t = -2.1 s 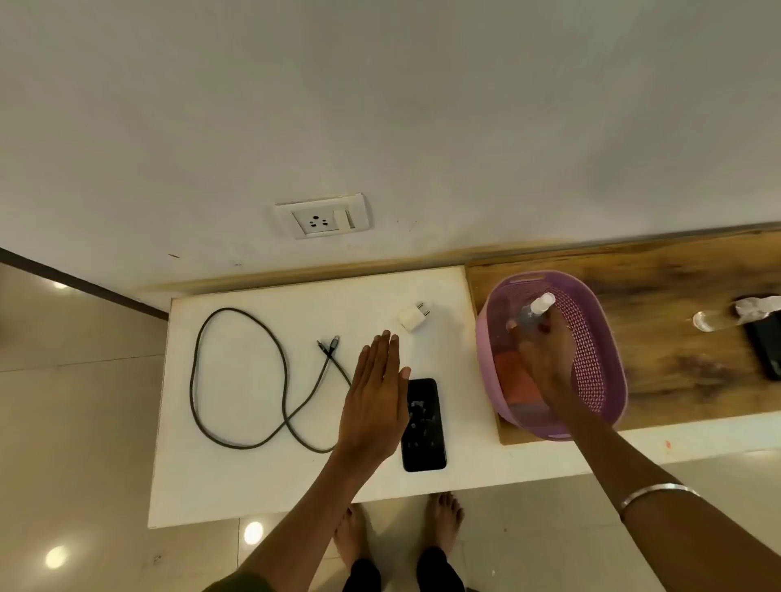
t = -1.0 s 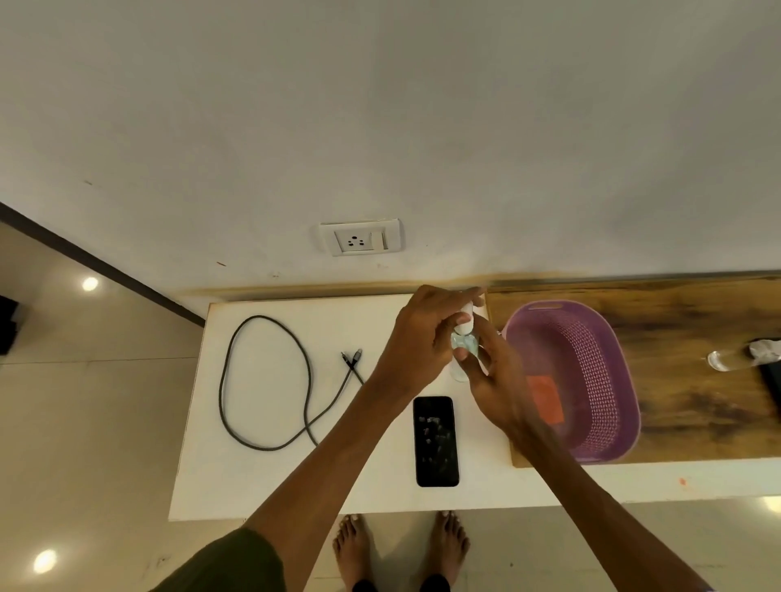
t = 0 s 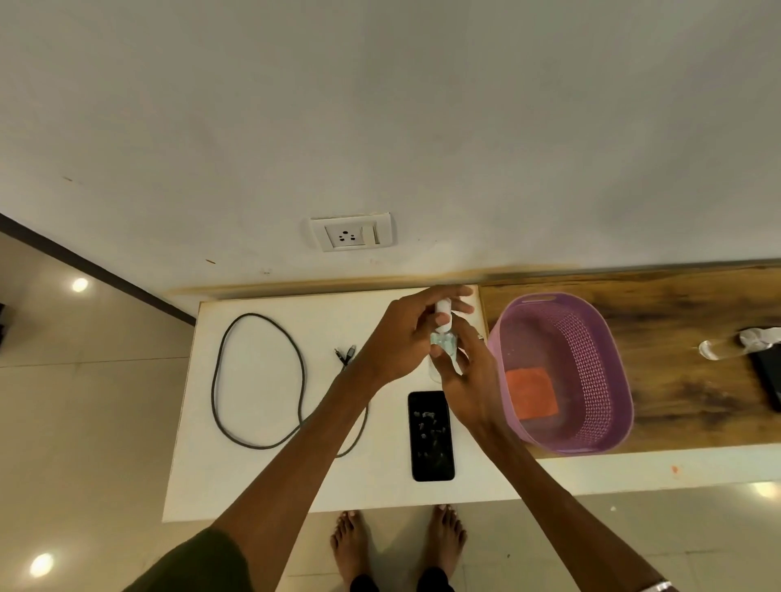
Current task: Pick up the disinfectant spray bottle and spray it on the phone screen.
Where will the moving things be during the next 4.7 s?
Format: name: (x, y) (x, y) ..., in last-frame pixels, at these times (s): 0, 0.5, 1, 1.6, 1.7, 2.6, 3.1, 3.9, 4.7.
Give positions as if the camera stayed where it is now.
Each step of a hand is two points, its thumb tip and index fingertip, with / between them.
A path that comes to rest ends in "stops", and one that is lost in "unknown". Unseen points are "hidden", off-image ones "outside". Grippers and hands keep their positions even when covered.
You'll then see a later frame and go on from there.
small clear spray bottle: (443, 342) (454, 351) (480, 393) (473, 410) (473, 409) (478, 433) (475, 448) (487, 454) (496, 458)
small clear bottle cap: (444, 304) (426, 270) (394, 345) (384, 381) (384, 381) hidden hidden hidden hidden
left hand: (445, 315)/(464, 301) (440, 277)/(430, 276) (403, 355)/(400, 344) (382, 391)/(389, 375) (376, 394)/(388, 375) (410, 475)/(403, 381) (421, 480)/(407, 386) (419, 482)/(408, 388) (381, 399)/(384, 372)
right hand: (433, 345)/(439, 321) (442, 349)/(453, 323) (471, 391)/(492, 355) (461, 413)/(478, 373) (461, 411)/(476, 372) (456, 431)/(471, 395) (459, 447)/(469, 411) (476, 454)/(488, 416) (478, 460)/(500, 432)

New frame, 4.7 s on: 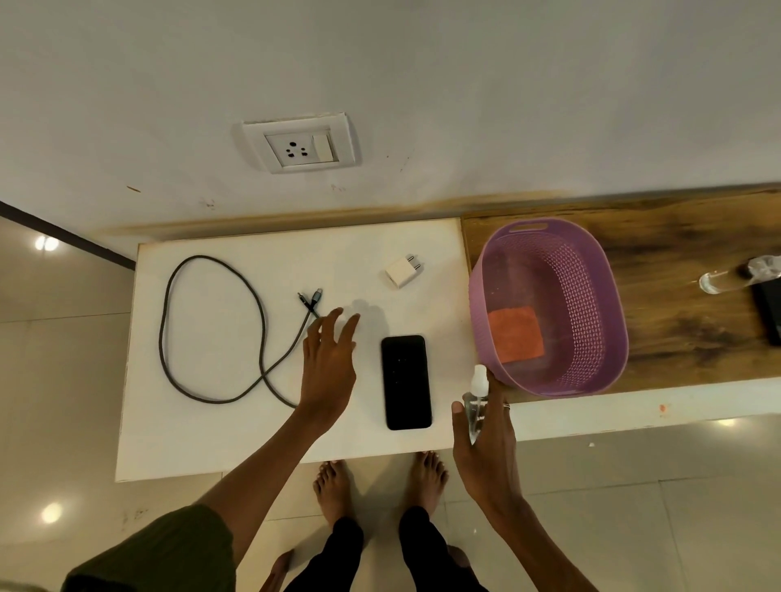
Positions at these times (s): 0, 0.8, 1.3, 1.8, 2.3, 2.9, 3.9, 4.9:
small clear spray bottle: (475, 404) (444, 366) (425, 333) (408, 323) (392, 322) (401, 311) (493, 266) (527, 261)
small clear bottle cap: hidden (359, 296) (408, 276) (390, 277) (372, 282) (382, 280) (521, 225) (553, 239)
left hand: (350, 346)/(352, 316) (369, 300)/(366, 285) (412, 292)/(407, 266) (399, 282)/(392, 269) (367, 283)/(383, 274) (379, 273)/(394, 267) (370, 291)/(388, 265) (372, 342)/(381, 322)
right hand: (456, 407)/(480, 377) (416, 368)/(442, 334) (397, 336)/(416, 306) (382, 329)/(401, 291) (368, 323)/(383, 306) (380, 297)/(373, 287) (500, 249)/(503, 236) (529, 254)/(534, 249)

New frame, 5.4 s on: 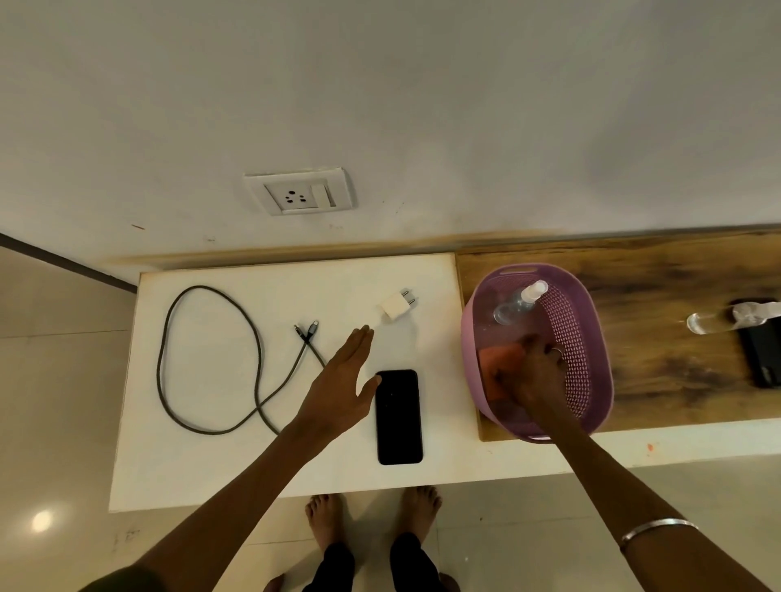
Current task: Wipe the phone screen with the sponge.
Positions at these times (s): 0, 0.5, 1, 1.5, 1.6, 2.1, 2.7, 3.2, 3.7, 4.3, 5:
flat orange sponge: (498, 369) (489, 362) (402, 375) (402, 381) (402, 381) (408, 391) (416, 462) (384, 470) (382, 459) (382, 420) (383, 396)
left hand: (376, 375)/(368, 327) (401, 449)/(376, 357) (391, 472)/(371, 370) (395, 466)/(377, 369) (395, 466)/(377, 370) (393, 465)/(377, 368) (396, 465)/(377, 367) (391, 456)/(376, 367) (392, 450)/(376, 369) (394, 466)/(378, 370) (395, 463)/(379, 368)
right hand: (498, 371)/(538, 343) (479, 366)/(485, 357) (405, 388)/(416, 364) (398, 405)/(407, 376) (397, 408)/(405, 375) (404, 433)/(411, 386) (412, 510)/(419, 456) (386, 507)/(391, 457) (393, 518)/(385, 457) (378, 458)/(382, 417) (370, 423)/(380, 381)

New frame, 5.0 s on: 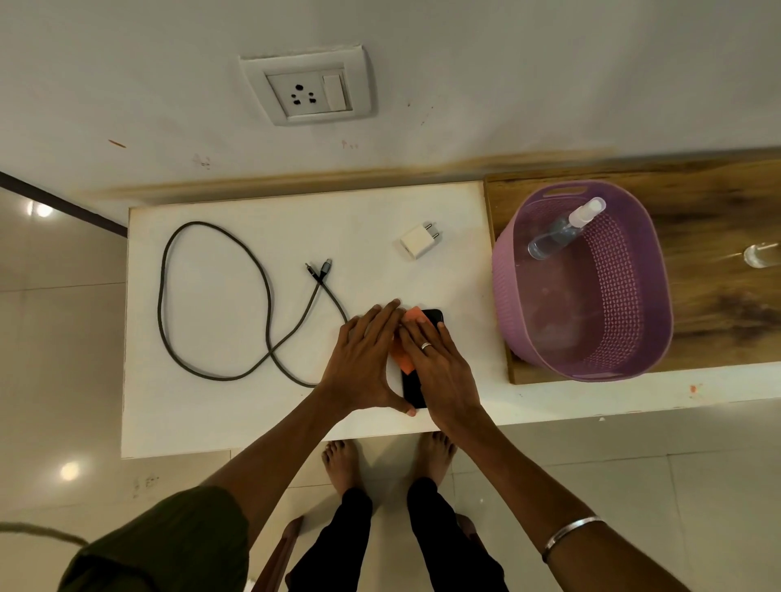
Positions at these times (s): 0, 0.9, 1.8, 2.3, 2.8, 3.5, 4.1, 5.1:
flat orange sponge: (409, 336) (416, 341) (405, 365) (422, 366) (442, 371) (429, 391) (408, 408) (436, 332)
right hand: (393, 366)/(402, 322) (394, 393)/(405, 337) (405, 412)/(401, 362) (415, 412)/(420, 360) (444, 416)/(446, 360) (431, 438)/(432, 382) (414, 449)/(413, 398) (438, 366)/(446, 322)

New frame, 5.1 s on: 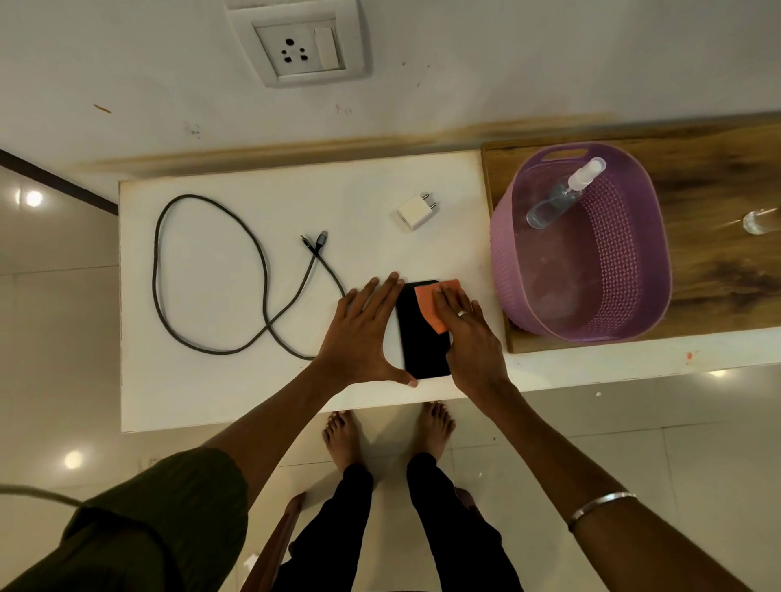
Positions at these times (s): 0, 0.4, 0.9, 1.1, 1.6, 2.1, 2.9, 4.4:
flat orange sponge: (436, 303) (402, 296) (398, 350) (404, 375) (433, 362) (423, 295) (411, 340) (423, 303)
left hand: (421, 380)/(396, 281) (417, 377)/(398, 288) (419, 367)/(395, 283) (414, 361)/(395, 282) (423, 380)/(396, 280) stops
right hand: (438, 337)/(446, 293) (390, 325)/(415, 287) (401, 391)/(405, 333) (407, 418)/(412, 357) (438, 405)/(434, 351) (410, 331)/(424, 287) (410, 383)/(410, 332) (406, 348)/(421, 296)

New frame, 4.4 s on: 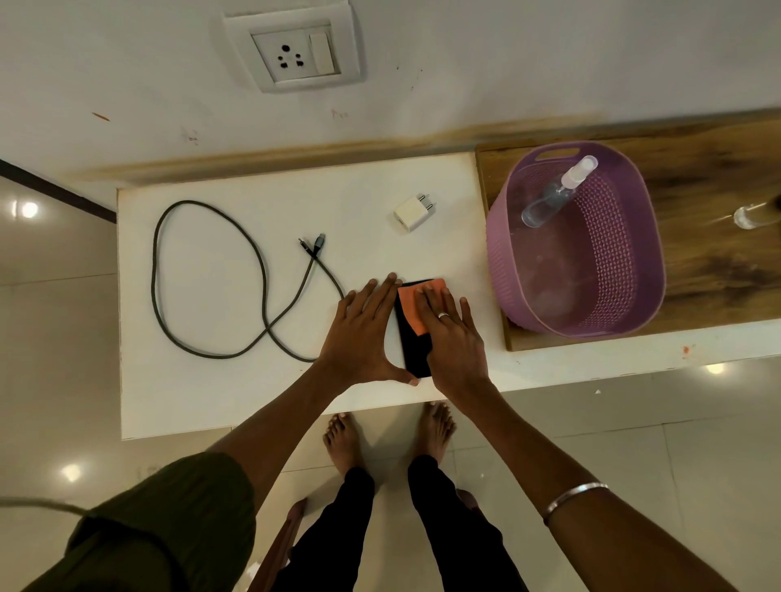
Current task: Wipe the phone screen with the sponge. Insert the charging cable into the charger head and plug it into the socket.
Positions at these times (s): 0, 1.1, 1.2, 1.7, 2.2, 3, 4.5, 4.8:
flat orange sponge: (421, 304) (558, 255) (545, 260) (550, 281) stops
black charging cable: (248, 282) (248, 282) (248, 282) (248, 282) (248, 282) (244, 285) (211, 283) (218, 282)
white charger head: (412, 212) (412, 212) (412, 212) (412, 212) (412, 212) (403, 209) (327, 159) (335, 146)
left hand: (421, 377)/(395, 284) (424, 380)/(395, 277) (424, 380)/(396, 278) (426, 382)/(400, 277) (316, 273)/(315, 259) (266, 251)/(270, 236) (270, 168)/(268, 158) (281, 147)/(279, 143)
right hand: (405, 348)/(419, 297) (585, 259)/(566, 235) (560, 255)/(553, 225) (532, 309)/(521, 282) (470, 205)/(446, 174) (416, 233)/(395, 194) (340, 164)/(301, 141) (342, 159)/(320, 125)

